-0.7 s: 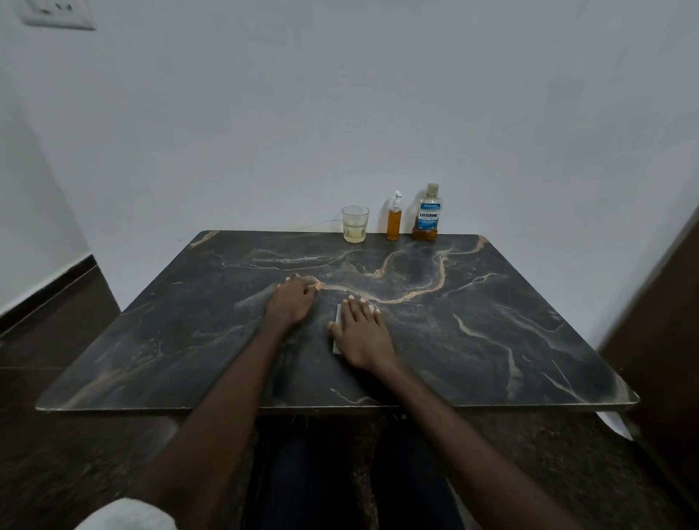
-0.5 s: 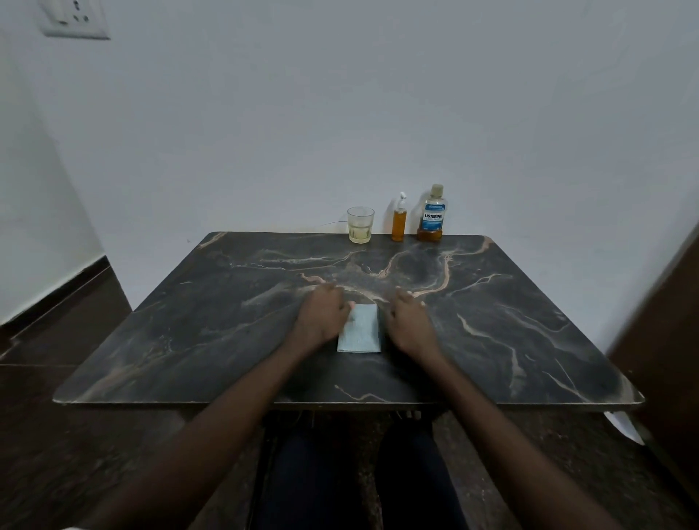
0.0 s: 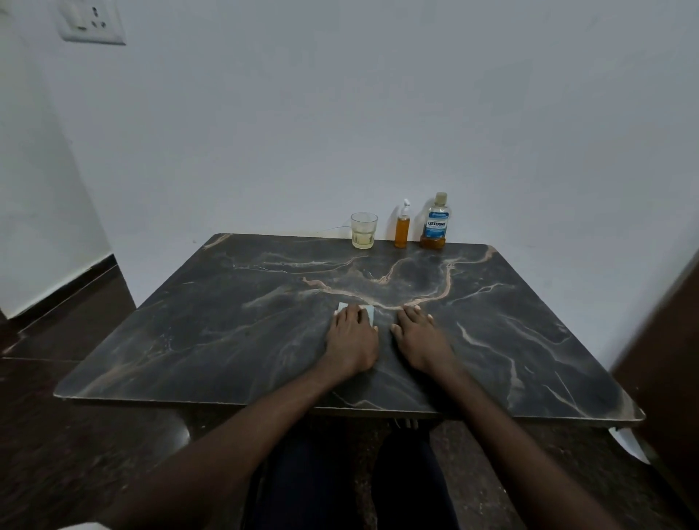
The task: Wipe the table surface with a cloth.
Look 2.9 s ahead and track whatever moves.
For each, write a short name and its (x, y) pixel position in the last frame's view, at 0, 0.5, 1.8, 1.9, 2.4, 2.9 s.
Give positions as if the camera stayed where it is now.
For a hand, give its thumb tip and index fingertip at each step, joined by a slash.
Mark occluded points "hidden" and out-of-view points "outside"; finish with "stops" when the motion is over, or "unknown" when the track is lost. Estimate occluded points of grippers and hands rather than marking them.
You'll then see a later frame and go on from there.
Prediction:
folded light blue cloth: (354, 326) (321, 276) (326, 247) stops
left hand: (375, 324)/(362, 305) (340, 275)/(327, 268) (340, 247)/(332, 243) stops
right hand: (395, 323)/(400, 311) (365, 295)/(371, 283) (363, 288)/(370, 274) stops

